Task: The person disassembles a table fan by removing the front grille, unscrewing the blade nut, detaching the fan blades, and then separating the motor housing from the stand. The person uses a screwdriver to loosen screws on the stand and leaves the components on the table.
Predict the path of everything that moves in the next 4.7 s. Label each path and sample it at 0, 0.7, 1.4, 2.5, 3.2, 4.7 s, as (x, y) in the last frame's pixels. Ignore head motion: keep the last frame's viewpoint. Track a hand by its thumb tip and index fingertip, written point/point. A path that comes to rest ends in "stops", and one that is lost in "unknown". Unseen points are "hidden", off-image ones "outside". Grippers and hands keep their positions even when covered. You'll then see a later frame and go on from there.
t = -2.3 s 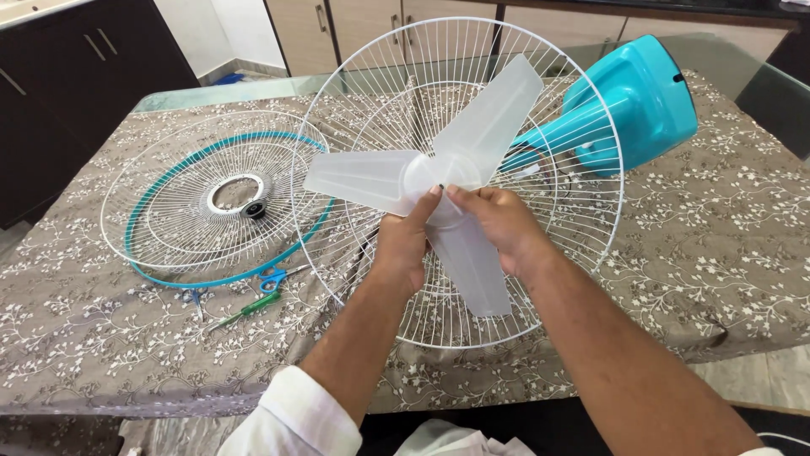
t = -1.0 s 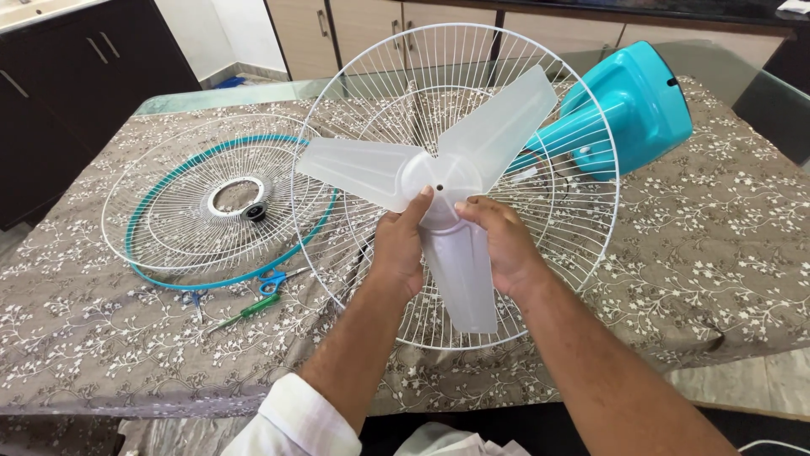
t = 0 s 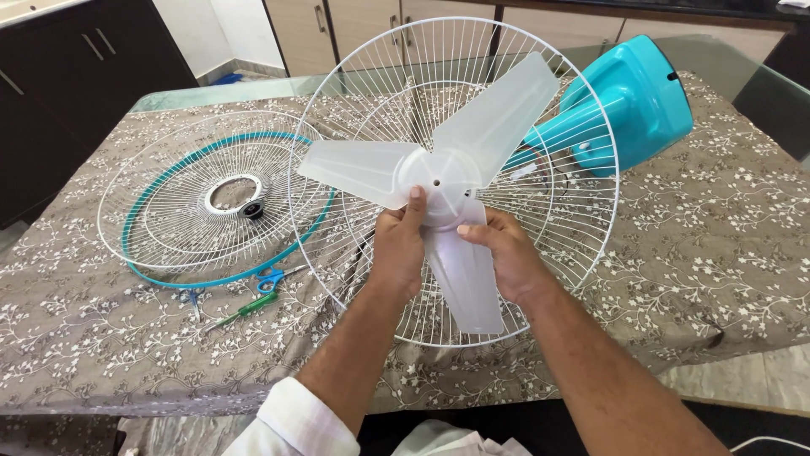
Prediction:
translucent white three-blade fan rotor: (437, 182) (435, 183) (408, 159) (205, 95) (204, 166) (218, 185)
left hand: (418, 189)/(438, 203) (411, 194)/(424, 195) (387, 180)/(400, 172) (324, 204)/(341, 210) (193, 202)/(184, 206) (347, 258)/(334, 243)
right hand: (464, 231)/(450, 220) (468, 225)/(451, 222) (446, 246)/(439, 238) (420, 294)/(426, 261) (422, 298)/(428, 273) (436, 222)/(461, 182)

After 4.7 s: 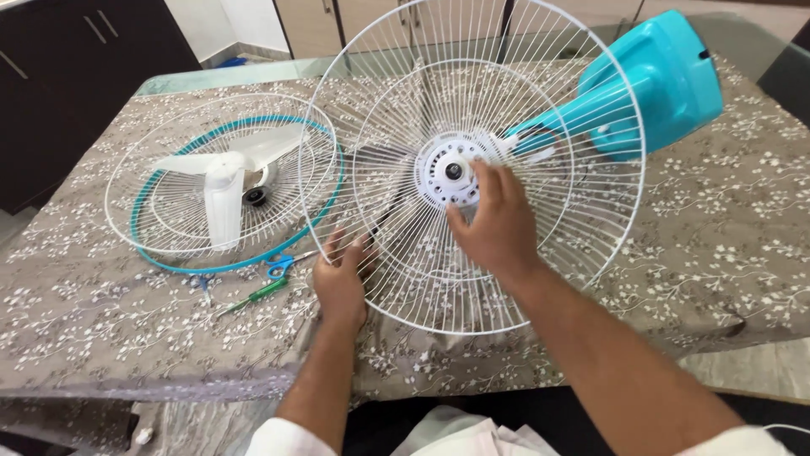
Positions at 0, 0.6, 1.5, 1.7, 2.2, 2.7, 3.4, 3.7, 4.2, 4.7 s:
right hand: (448, 208)/(475, 166) (435, 178)/(469, 153) (434, 178)/(469, 156) (440, 176)/(469, 153) (442, 180)/(461, 152) (459, 195)/(440, 169) (434, 185)/(476, 157) (438, 180)/(469, 153) (479, 182)/(451, 157) (438, 187)/(472, 152)

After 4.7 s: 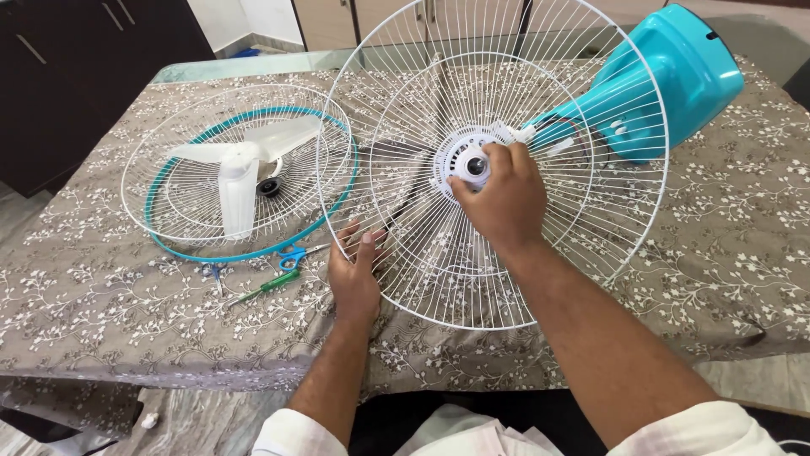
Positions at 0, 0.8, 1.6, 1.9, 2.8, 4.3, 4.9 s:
right hand: (451, 184)/(487, 149) (483, 178)/(490, 148) (490, 176)/(478, 141) (455, 185)/(485, 149) (456, 186)/(487, 153) (460, 188)/(490, 151) (492, 179)/(485, 148)

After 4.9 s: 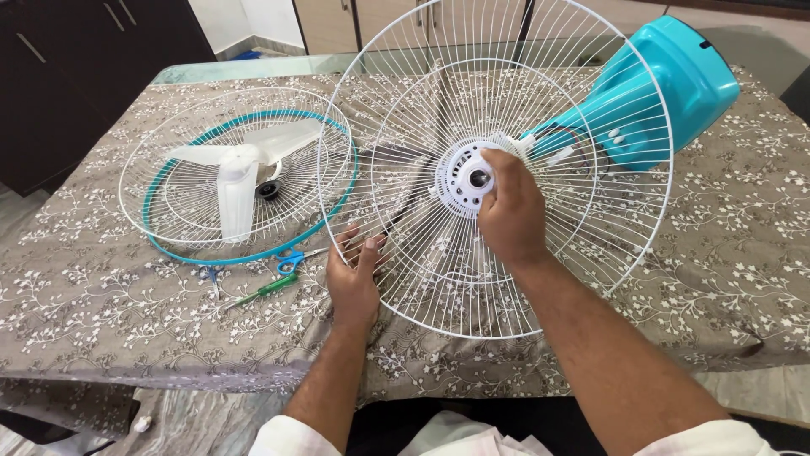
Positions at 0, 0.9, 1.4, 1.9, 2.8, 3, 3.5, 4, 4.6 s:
left hand: (370, 240)/(355, 229) (371, 240)/(355, 230) (372, 238)/(356, 228) (369, 239)/(355, 229) (372, 239)/(354, 227) (371, 241)/(343, 227) (371, 244)/(340, 229) (371, 245)/(339, 229) (373, 246)/(323, 230)
right hand: (492, 185)/(485, 154) (479, 199)/(475, 157) (465, 194)/(489, 163) (454, 199)/(484, 166) (459, 196)/(490, 164) (477, 197)/(478, 160) (460, 198)/(493, 159) (497, 193)/(516, 153) (428, 300)/(469, 219)

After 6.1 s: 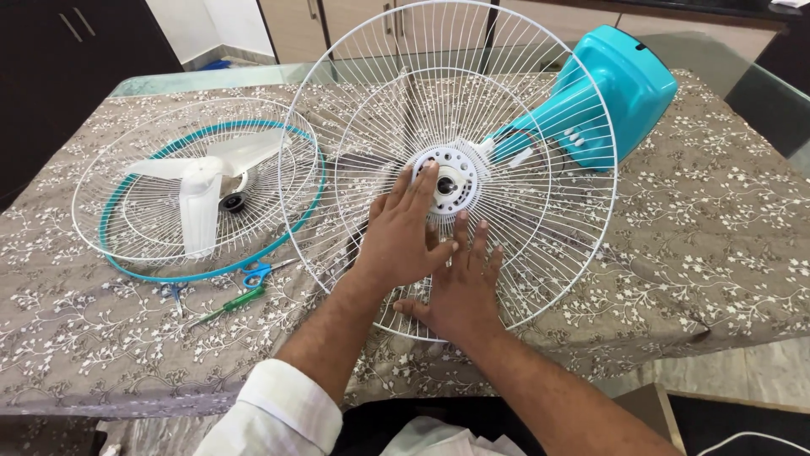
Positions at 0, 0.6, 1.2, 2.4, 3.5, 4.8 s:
left hand: (448, 245)/(430, 165) (392, 255)/(372, 229) (350, 259)/(344, 247) stops
right hand: (396, 305)/(435, 225) (405, 300)/(437, 225) (400, 306)/(439, 227) (444, 206)/(437, 169) (430, 207)/(463, 168) (435, 207)/(455, 172)

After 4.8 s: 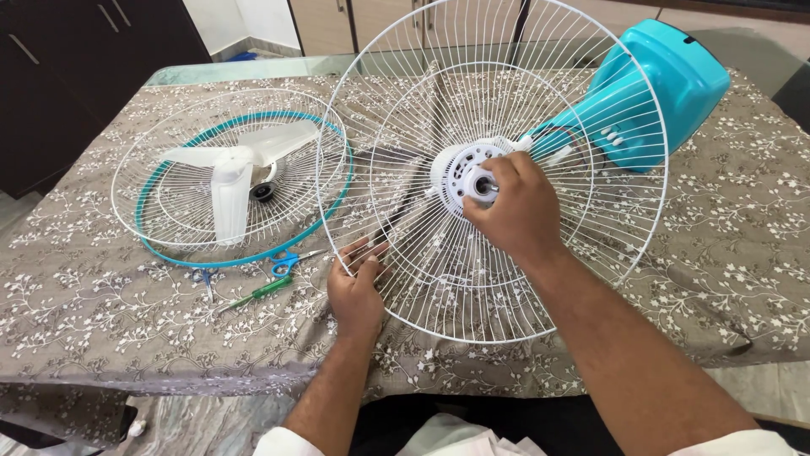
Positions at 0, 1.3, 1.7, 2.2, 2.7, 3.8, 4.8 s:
white plastic grille lock nut: (483, 185) (482, 186) (483, 184) (484, 186) (486, 187) (545, 202) (519, 204)
right hand: (465, 202)/(486, 167) (488, 196)/(461, 169) (460, 198)/(492, 163) (489, 205)/(461, 187) (470, 206)/(479, 168) (520, 192)/(535, 204) (493, 194)/(504, 190)

